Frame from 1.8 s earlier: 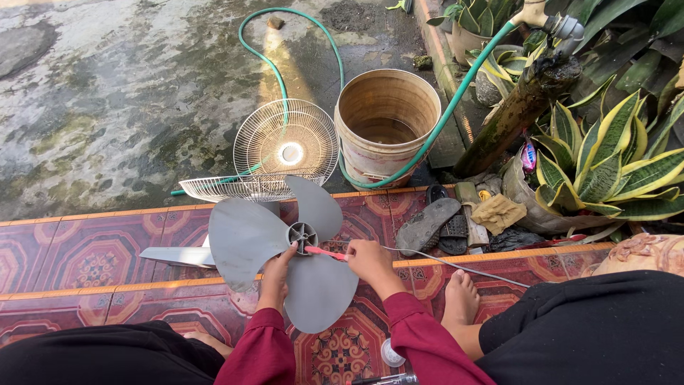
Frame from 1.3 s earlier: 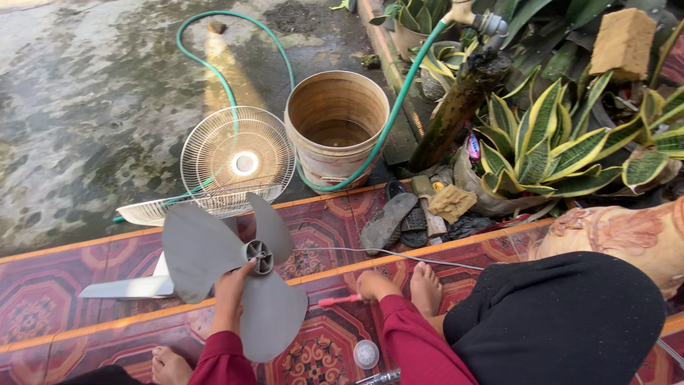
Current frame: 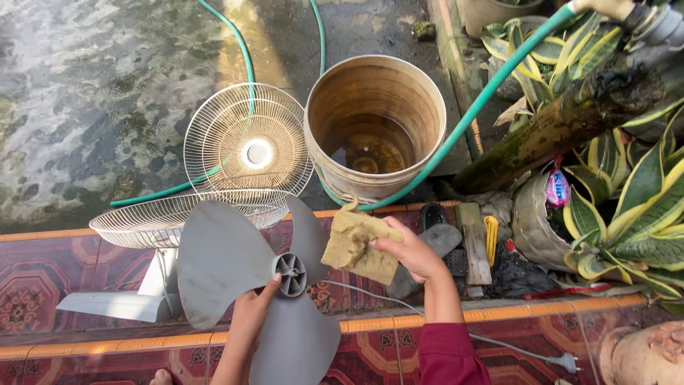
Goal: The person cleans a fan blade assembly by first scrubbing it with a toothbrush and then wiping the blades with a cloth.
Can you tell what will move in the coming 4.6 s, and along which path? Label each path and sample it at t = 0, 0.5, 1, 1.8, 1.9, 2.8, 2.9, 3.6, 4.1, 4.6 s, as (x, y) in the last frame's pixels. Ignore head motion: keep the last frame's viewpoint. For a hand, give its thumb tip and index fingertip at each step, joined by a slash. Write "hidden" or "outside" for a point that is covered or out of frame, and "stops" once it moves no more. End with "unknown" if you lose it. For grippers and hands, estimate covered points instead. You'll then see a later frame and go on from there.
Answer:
gray three-blade fan propeller: (287, 275) (298, 293) (294, 287) (234, 267) (231, 269) (172, 268) (160, 266) (230, 260) (278, 262) (301, 279)
yellowish sponge cloth: (361, 245) (393, 137) (387, 140) (350, 295) (346, 310) (371, 251) (382, 235) (395, 270) (294, 368) outside
left hand: (276, 277)/(273, 282) (296, 283)/(286, 282) (291, 288)/(280, 282) (221, 271)/(208, 257) (217, 275)/(204, 261) (151, 276)/(145, 265) (139, 276)/(133, 266) (213, 270)/(215, 263) (265, 274)/(282, 266) (283, 294)/(304, 278)
right hand: (372, 243)/(370, 230) (406, 135)/(409, 127) (397, 143)/(403, 124) (353, 266)/(350, 241) (345, 287)/(339, 263) (366, 235)/(363, 232) (381, 213)/(380, 210) (385, 252)/(389, 235) (309, 287)/(322, 259) (353, 308)/(361, 283)

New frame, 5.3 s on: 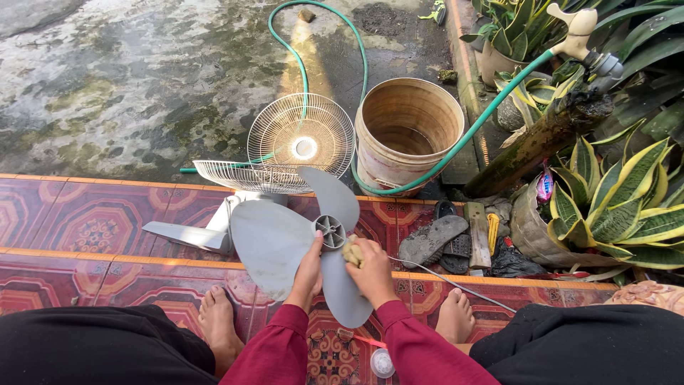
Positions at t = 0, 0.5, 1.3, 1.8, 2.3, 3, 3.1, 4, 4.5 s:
gray three-blade fan propeller: (328, 232) (310, 226) (323, 226) (300, 213) (325, 225) (341, 256) (338, 250) (345, 254) (331, 244)
yellowish sponge cloth: (353, 252) (323, 280) (320, 279) (404, 281) (379, 260) (383, 235) (365, 237) (368, 264) (351, 260)
left hand: (317, 234)/(330, 232) (297, 228)/(306, 226) (309, 230)/(321, 239) (289, 217)/(301, 225) (311, 228)/(316, 241) (329, 250)/(325, 264) (328, 246)/(320, 268) (341, 251)/(335, 252) (323, 242)/(318, 251)
right hand: (350, 264)/(354, 243) (330, 295)/(330, 286) (319, 285)/(315, 271) (398, 263)/(408, 253) (382, 256)/(391, 240) (385, 232)/(390, 216) (367, 237)/(370, 223) (361, 248)/(366, 241) (348, 254)/(348, 241)

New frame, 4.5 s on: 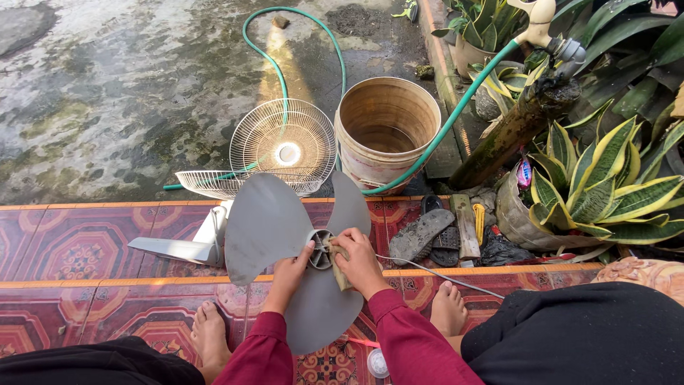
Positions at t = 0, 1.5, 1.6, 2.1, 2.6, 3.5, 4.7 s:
gray three-blade fan propeller: (321, 249) (319, 244) (312, 238) (326, 239) (328, 241) (331, 280) (316, 261)
yellowish sponge cloth: (341, 264) (360, 274) (362, 271) (344, 283) (332, 283) (375, 221) (399, 244)
left hand: (312, 247)/(309, 257) (305, 241)/(304, 246) (301, 240)/(305, 247) (317, 247)/(315, 250) (314, 247)/(314, 250) (326, 275)/(320, 267) (312, 256)/(309, 263)
right hand: (338, 258)/(337, 245) (352, 252)/(349, 244) (352, 251)/(349, 243) (331, 259)/(327, 264) (324, 261)/(327, 251) (373, 206)/(376, 202) (398, 230)/(411, 220)

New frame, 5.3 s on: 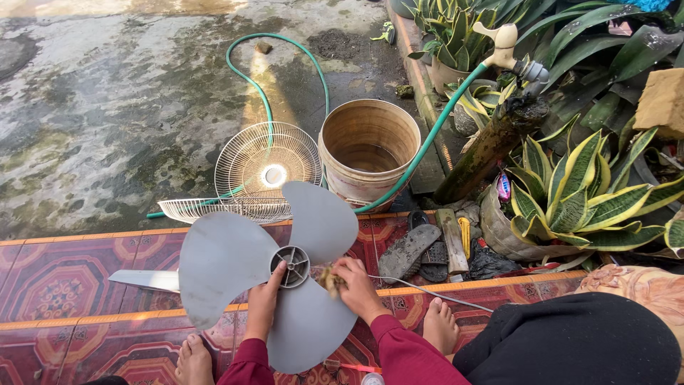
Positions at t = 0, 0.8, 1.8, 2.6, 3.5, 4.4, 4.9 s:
gray three-blade fan propeller: (290, 266) (294, 272) (314, 254) (302, 260) (297, 264) (299, 275) (311, 287)
yellowish sponge cloth: (330, 280) (362, 239) (397, 233) (416, 232) (338, 228) (308, 240) (367, 225)
left hand: (284, 266)/(289, 270) (287, 269)/(289, 276) (301, 271)/(319, 241) (301, 266)/(305, 265) (295, 273)/(297, 269) (297, 282)/(302, 284) (308, 293)/(309, 295)
right hand: (342, 284)/(332, 275) (368, 240)/(373, 224) (392, 225)/(389, 220) (420, 216)/(423, 211) (338, 234)/(339, 211) (317, 259)/(302, 249) (367, 226)/(365, 214)

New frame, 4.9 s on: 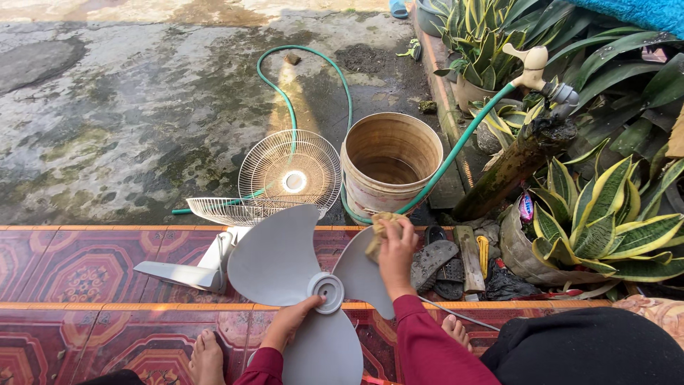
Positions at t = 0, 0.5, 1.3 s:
gray three-blade fan propeller: (324, 292) (333, 296) (311, 276)
yellowish sponge cloth: (383, 233) (365, 239) (339, 236)
left hand: (321, 297)/(320, 300) (330, 303)/(329, 300) (305, 285)/(307, 282)
right hand: (383, 235)/(381, 222) (368, 248)/(364, 231) (344, 250)/(336, 234)

